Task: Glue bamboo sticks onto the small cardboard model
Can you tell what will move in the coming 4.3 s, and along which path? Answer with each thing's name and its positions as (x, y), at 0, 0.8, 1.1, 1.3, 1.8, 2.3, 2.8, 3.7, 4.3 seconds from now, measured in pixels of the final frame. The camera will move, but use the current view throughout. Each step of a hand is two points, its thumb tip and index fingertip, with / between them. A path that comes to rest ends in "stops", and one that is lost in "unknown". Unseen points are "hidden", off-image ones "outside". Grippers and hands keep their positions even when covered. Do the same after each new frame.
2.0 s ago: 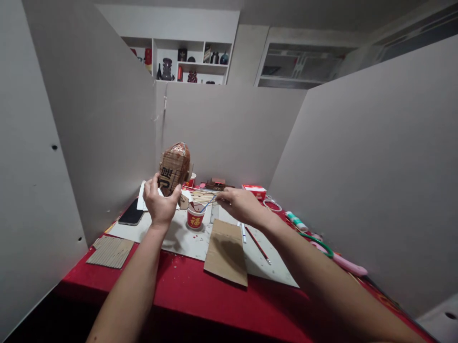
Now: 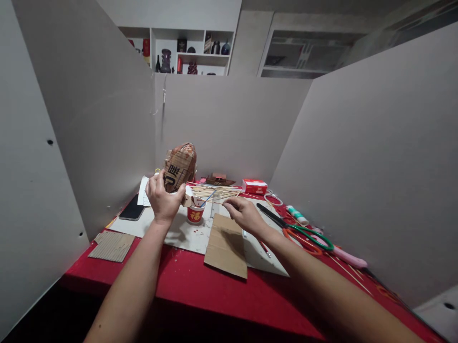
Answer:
small brown cardboard boat model: (180, 167) (189, 174) stops
thin bamboo stick with brown-coated tip: (211, 202) (216, 170) (205, 185) (209, 176) (213, 172) (209, 186) (215, 177) (204, 186) (215, 175)
left hand: (181, 184)/(166, 171) (189, 189)/(177, 176) stops
right hand: (224, 204)/(224, 210) (227, 174)/(226, 180) (215, 190)/(214, 195) (220, 182)/(219, 187) (224, 184)/(220, 187) (220, 194)/(215, 193) (226, 196)/(219, 189) (217, 195)/(210, 190) (225, 193)/(220, 187)

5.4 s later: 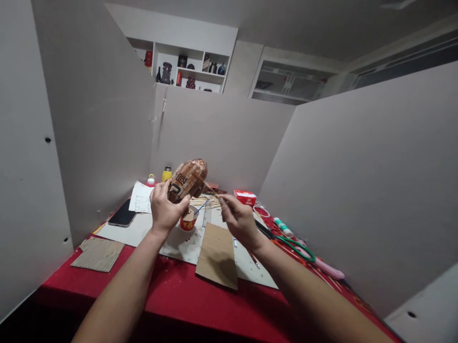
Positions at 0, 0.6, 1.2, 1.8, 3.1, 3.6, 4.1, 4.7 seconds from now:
thin bamboo stick with brown-coated tip: (213, 191) (213, 193) (210, 189) (208, 188) (221, 182) (212, 181) (214, 185) (207, 193)
left hand: (185, 195)/(175, 180) (188, 197)/(177, 181) (189, 199)/(179, 180) (189, 198)/(181, 177) (186, 198)/(185, 179) (188, 199)/(190, 181) (187, 200)/(188, 181) (190, 199)/(182, 179)
right hand: (220, 201)/(213, 198) (218, 200)/(213, 197) (217, 202)/(211, 196) (217, 202)/(210, 196) (228, 193)/(221, 187) (225, 192)/(217, 188) (225, 199)/(217, 194) (220, 208)/(213, 203)

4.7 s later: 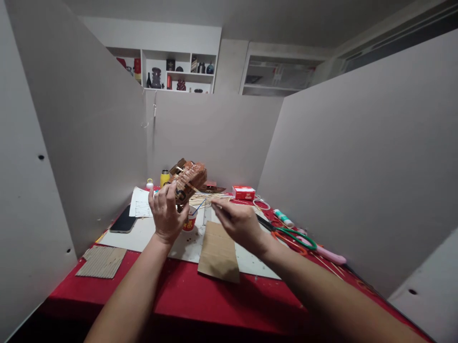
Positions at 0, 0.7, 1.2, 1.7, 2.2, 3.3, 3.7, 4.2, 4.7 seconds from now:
small brown cardboard boat model: (188, 178) (185, 180) (175, 170) (188, 176) (190, 178) (168, 178) (169, 182) (163, 181) (162, 182)
thin bamboo stick with brown-coated tip: (201, 193) (213, 188) (232, 183) (225, 191) (222, 198) (207, 186) (204, 201) (198, 207) (199, 207)
left hand: (186, 201)/(175, 183) (184, 201)/(171, 180) (170, 187)/(150, 179) (173, 190)/(175, 188) (171, 186)/(183, 188) (150, 186)/(160, 189) (152, 189)/(161, 193) (146, 190)/(159, 195) (145, 191)/(158, 195)
right hand: (214, 207)/(207, 202) (220, 200)/(215, 197) (236, 203)/(234, 203) (237, 210)/(231, 205) (234, 215)/(227, 208) (221, 191)/(217, 192) (216, 192)/(212, 201) (203, 206)/(200, 211) (202, 206)/(199, 212)

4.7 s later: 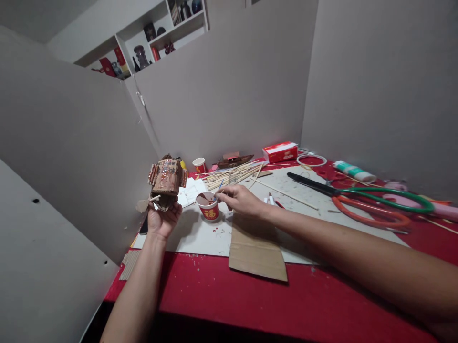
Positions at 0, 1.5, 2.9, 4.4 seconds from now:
small brown cardboard boat model: (167, 180) (173, 182) (184, 181) (181, 178)
thin bamboo stick with brown-coated tip: (213, 196) (223, 188) (210, 161) (197, 173)
left hand: (153, 195)/(167, 195) (158, 195)/(169, 197) (166, 195)/(175, 193) (162, 195)/(170, 187)
right hand: (216, 195)/(215, 202) (236, 173)/(238, 177) (228, 154)/(225, 158) (222, 166)/(218, 167)

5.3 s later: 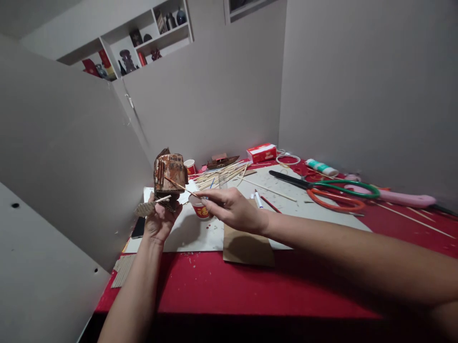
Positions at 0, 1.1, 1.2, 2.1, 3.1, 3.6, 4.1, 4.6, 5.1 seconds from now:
thin bamboo stick with brown-coated tip: (184, 189) (188, 194) (186, 176) (196, 173) (188, 179) (187, 196) (190, 183) (194, 172) (194, 185)
right hand: (203, 202)/(190, 199) (209, 212)/(193, 201) (211, 200)/(196, 189) (218, 194)/(204, 183) (214, 201)/(199, 190) (212, 210)/(197, 201) (217, 201)/(202, 195) (220, 186)/(205, 178) (218, 196)/(202, 190)

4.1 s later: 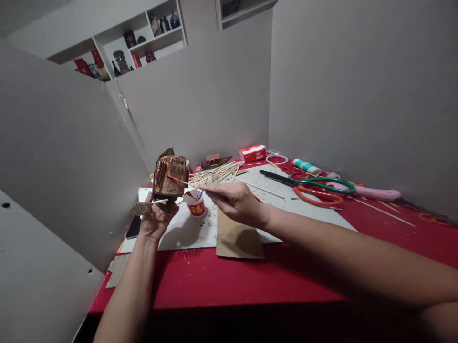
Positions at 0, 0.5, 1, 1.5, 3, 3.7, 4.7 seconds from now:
small brown cardboard boat model: (170, 176) (172, 177) (171, 178) (172, 178) (155, 178) stops
thin bamboo stick with brown-coated tip: (184, 182) (187, 171) (188, 184) (184, 193) (197, 196) (201, 192) (207, 184)
left hand: (153, 193)/(161, 187) (153, 193)/(163, 187) (154, 192)/(165, 188) (153, 192)/(164, 188) (140, 193)/(154, 194) stops
right hand: (209, 199)/(195, 193) (212, 185)/(199, 177) (210, 194)/(196, 188) (209, 201)/(196, 196) (196, 189)/(197, 196) (202, 176)/(206, 183) (214, 169)/(218, 178)

